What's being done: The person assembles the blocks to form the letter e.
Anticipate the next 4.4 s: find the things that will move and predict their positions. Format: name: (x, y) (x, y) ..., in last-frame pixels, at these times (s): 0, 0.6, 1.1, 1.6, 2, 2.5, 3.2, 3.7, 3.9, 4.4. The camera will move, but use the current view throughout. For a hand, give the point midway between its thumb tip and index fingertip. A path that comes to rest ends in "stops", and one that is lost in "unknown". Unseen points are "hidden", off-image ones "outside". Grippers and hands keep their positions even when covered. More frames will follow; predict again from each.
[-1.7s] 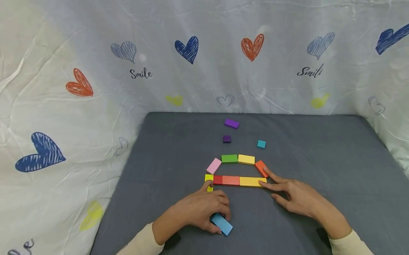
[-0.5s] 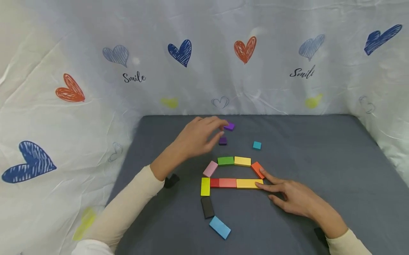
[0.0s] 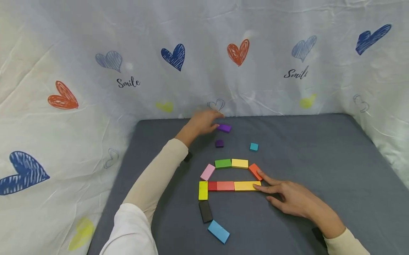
long purple block: (224, 128) (223, 127) (218, 129) (234, 162) (240, 184) (246, 204) (249, 235) (245, 239) (244, 239) (241, 238)
left hand: (221, 121) (221, 127) (216, 131) (231, 164) (238, 186) (245, 206) (247, 238) (245, 243) (243, 242) (242, 242)

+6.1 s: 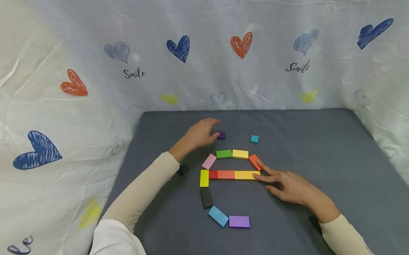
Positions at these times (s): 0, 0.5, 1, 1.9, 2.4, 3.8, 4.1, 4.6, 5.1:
small dark purple block: (221, 135) (221, 134) (221, 134) (221, 134) (231, 149) (257, 219) stops
left hand: (218, 129) (220, 133) (221, 135) (219, 136) (228, 152) (256, 223) stops

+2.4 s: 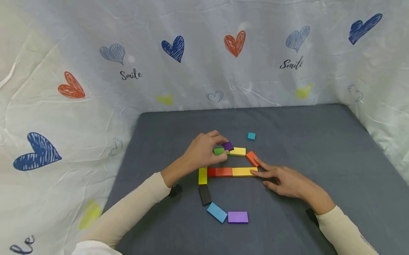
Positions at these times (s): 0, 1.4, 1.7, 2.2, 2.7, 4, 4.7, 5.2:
small dark purple block: (228, 146) (255, 214) stops
left hand: (225, 149) (254, 217) (253, 219) (252, 220) (252, 218) (243, 154) (249, 131) (252, 134)

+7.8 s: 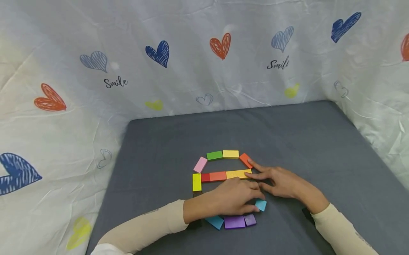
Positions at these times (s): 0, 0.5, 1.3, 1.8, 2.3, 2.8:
small teal block: (261, 205) (263, 213) (263, 214) (262, 214) (261, 213) (259, 211)
left hand: (261, 207) (263, 216) (268, 219) (267, 218) (266, 217) (266, 211)

